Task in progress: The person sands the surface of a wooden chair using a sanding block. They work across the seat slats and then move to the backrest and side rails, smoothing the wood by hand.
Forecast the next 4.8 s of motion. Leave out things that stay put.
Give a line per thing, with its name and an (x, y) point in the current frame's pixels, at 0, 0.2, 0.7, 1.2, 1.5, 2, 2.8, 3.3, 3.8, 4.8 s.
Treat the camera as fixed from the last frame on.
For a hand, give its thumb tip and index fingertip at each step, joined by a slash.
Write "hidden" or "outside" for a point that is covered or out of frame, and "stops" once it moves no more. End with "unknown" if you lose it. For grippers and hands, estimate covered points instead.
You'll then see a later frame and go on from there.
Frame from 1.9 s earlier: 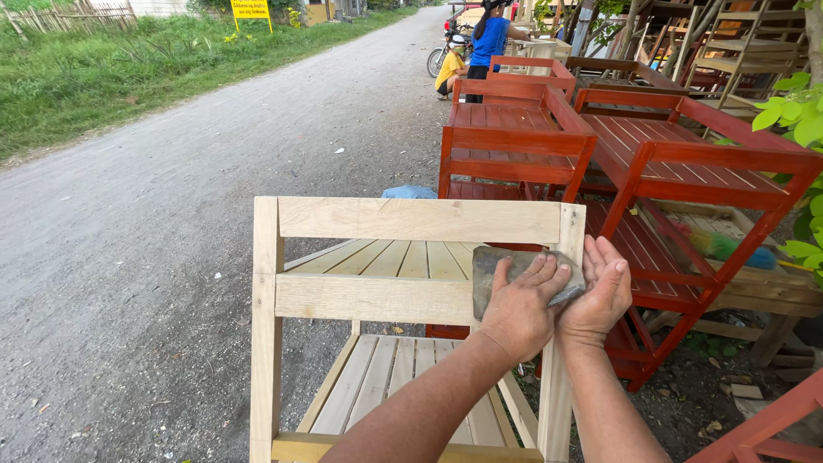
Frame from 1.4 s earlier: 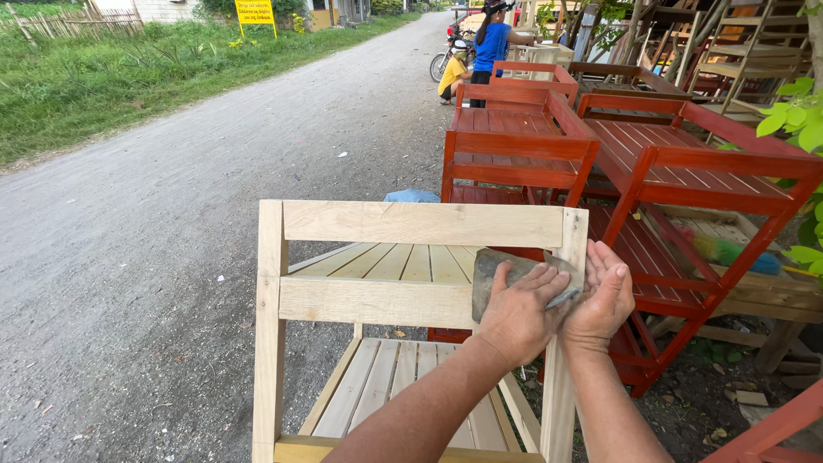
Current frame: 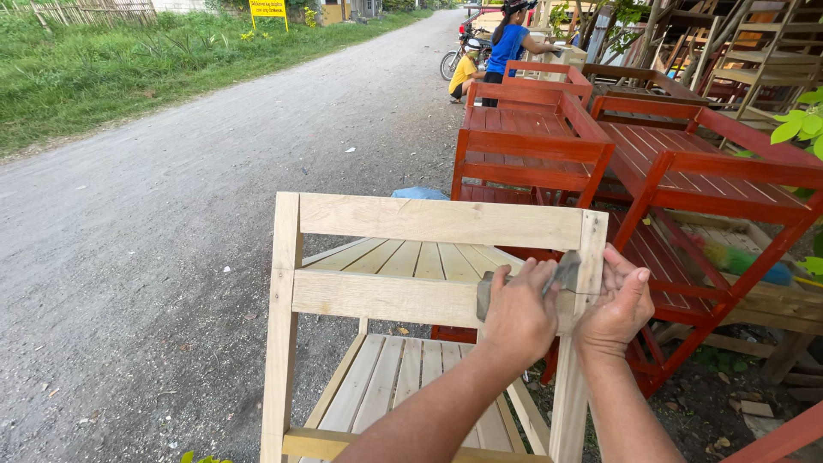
gray sandpaper sheet: (534, 283) (546, 286) (585, 296) (582, 320) (585, 250) (585, 278) (586, 285) (589, 265) (592, 250) (589, 289)
left hand: (559, 293)/(563, 266) (586, 302)/(588, 269) (577, 298)/(578, 284) (527, 266)/(535, 218) (520, 267)/(533, 218) (526, 267)/(532, 218) (530, 271)/(533, 220) stops
right hand: (652, 271)/(609, 251) (655, 273)/(610, 254) (556, 316)/(563, 299) (576, 360)/(578, 306) (566, 299)/(568, 254) (568, 320)/(569, 271) (568, 326)/(572, 275) (572, 309)/(577, 262) (573, 296)/(571, 248) (572, 320)/(569, 276)

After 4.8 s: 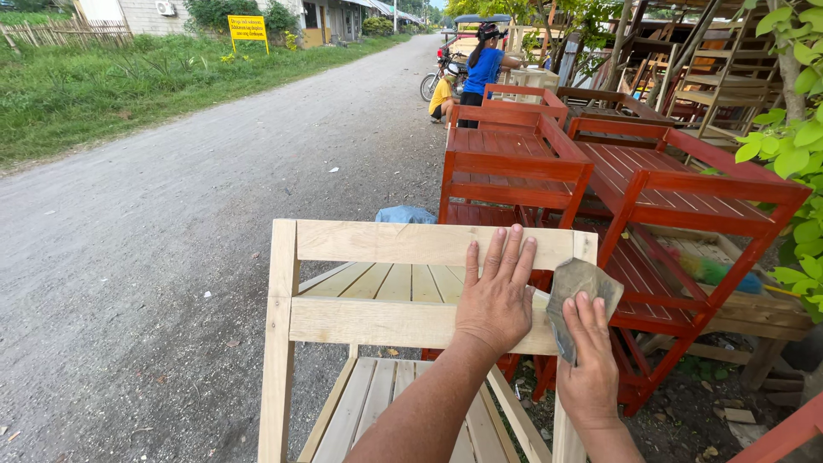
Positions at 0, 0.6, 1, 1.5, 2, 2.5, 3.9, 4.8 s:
gray sandpaper sheet: (583, 304) (581, 272) (581, 351) (583, 369) (570, 345) (529, 297) (525, 292) (432, 280)
left hand: (527, 288)/(529, 238) (526, 287)/(528, 237) (527, 288)/(530, 239) (519, 297)/(519, 248) (507, 327)/(506, 298) (428, 306)/(422, 281) (363, 303)/(355, 264) (301, 313)/(266, 264)
right hand: (567, 334)/(563, 292) (572, 313)/(572, 266) (572, 388)/(572, 338) (574, 407)/(572, 354) (560, 383)/(549, 327) (518, 333)/(507, 285) (498, 315)/(499, 282) (420, 315)/(410, 278)

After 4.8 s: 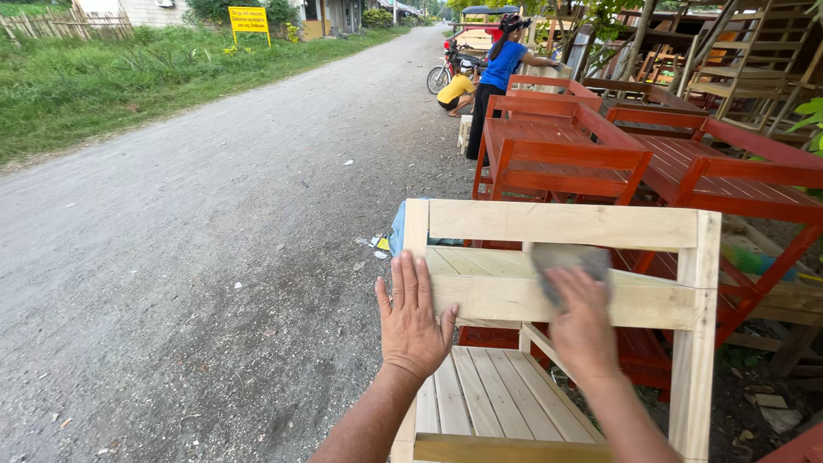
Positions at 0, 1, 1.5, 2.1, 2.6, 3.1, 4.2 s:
gray sandpaper sheet: (570, 271) (514, 266) (624, 275) (655, 276) (682, 293) (655, 293) (498, 297)
left hand: (454, 303)/(420, 258) (435, 316)/(401, 259) (432, 304)/(399, 257) (450, 307)/(431, 259) (449, 305)/(433, 259) (444, 303)/(432, 257) (419, 294)/(406, 255)
right hand: (558, 304)/(546, 270) (491, 289)/(484, 263) (601, 297)/(592, 267) (623, 298)/(624, 262) (635, 309)/(649, 274) (610, 315)/(628, 280) (486, 329)/(475, 294)

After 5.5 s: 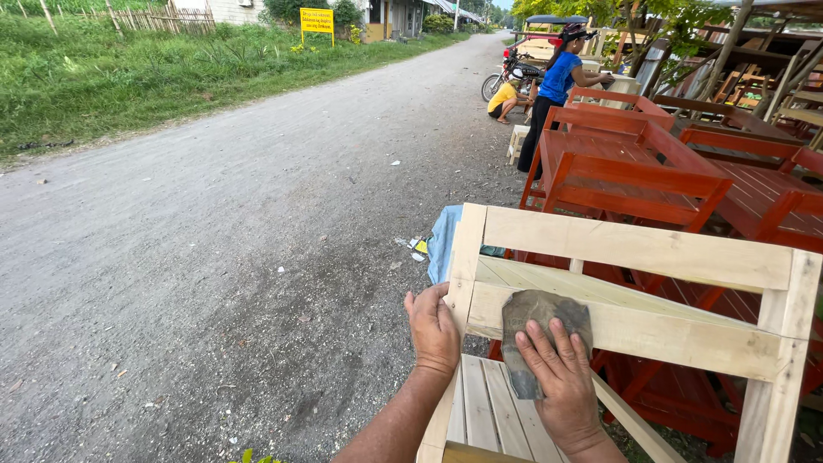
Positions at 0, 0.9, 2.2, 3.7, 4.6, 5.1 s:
gray sandpaper sheet: (545, 337) (490, 293) (494, 248) (650, 285) (637, 262) (634, 256)
left hand: (439, 300)/(449, 288) (439, 296)/(447, 287) (455, 304)/(438, 263) (487, 284)/(458, 243) (537, 297)/(507, 254) (573, 312)/(542, 260)
right hand: (538, 372)/(514, 333) (473, 321)/(469, 278) (496, 280)/(474, 243) (611, 311)/(623, 275) (607, 294)/(611, 256) (608, 290)/(605, 250)

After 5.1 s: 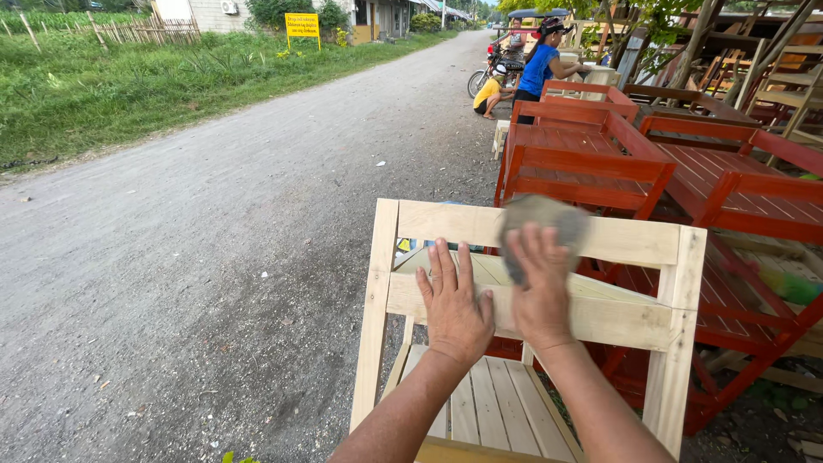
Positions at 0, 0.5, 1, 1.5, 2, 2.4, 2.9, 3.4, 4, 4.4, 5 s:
gray sandpaper sheet: (541, 235) (472, 280) (384, 271) (375, 352) (369, 389) (370, 373) (361, 385) (353, 400) (366, 355) (370, 392) (345, 350)
left hand: (487, 292)/(455, 243) (446, 269)/(443, 232) (402, 315)/(403, 274) (387, 383)/(396, 345) (395, 398)/(390, 371) (389, 390)/(384, 375) (379, 397)/(382, 373) (376, 404)/(380, 379) (381, 391)/(386, 361) (375, 423)/(380, 377) (361, 384)/(349, 354)
right hand: (521, 269)/(514, 231) (500, 269)/(492, 266) (461, 297)/(463, 273) (462, 299)/(464, 273) (461, 295)/(461, 272) (458, 297)/(453, 272) (403, 375)/(384, 347) (387, 377)/(372, 357) (404, 372)/(392, 352) (417, 362)/(407, 346) (387, 368)/(375, 354)

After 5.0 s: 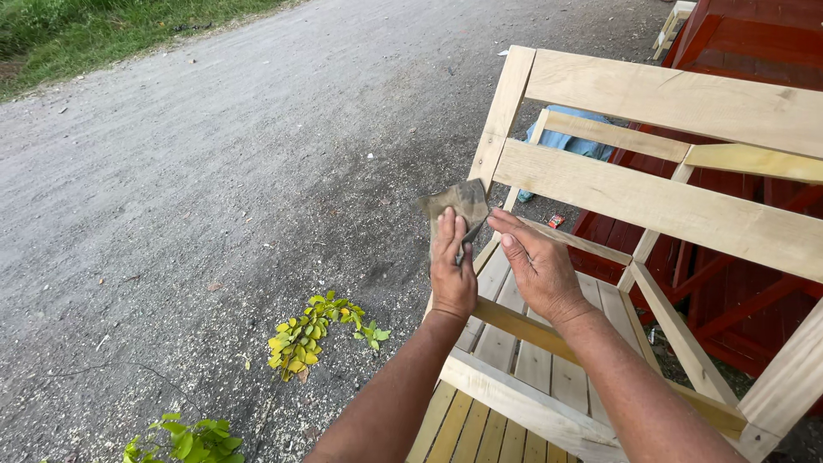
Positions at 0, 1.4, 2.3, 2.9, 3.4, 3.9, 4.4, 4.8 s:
gray sandpaper sheet: (457, 216) (421, 295) (510, 315) (535, 320) (490, 318) (713, 399) (716, 399) (574, 343)
left hand: (466, 252)/(460, 221) (451, 314)/(442, 279) (514, 351)/(523, 311) (509, 360)/(558, 332) (509, 330)/(526, 321) (702, 457)/(741, 419) (670, 445)/(705, 431) (562, 382)/(606, 369)
right hand: (503, 235)/(491, 221) (501, 273)/(491, 259) (531, 289)/(522, 275) (580, 318)/(570, 301) (597, 310)/(586, 296) (626, 312)/(618, 295) (665, 333)/(653, 314) (673, 342)/(660, 326)

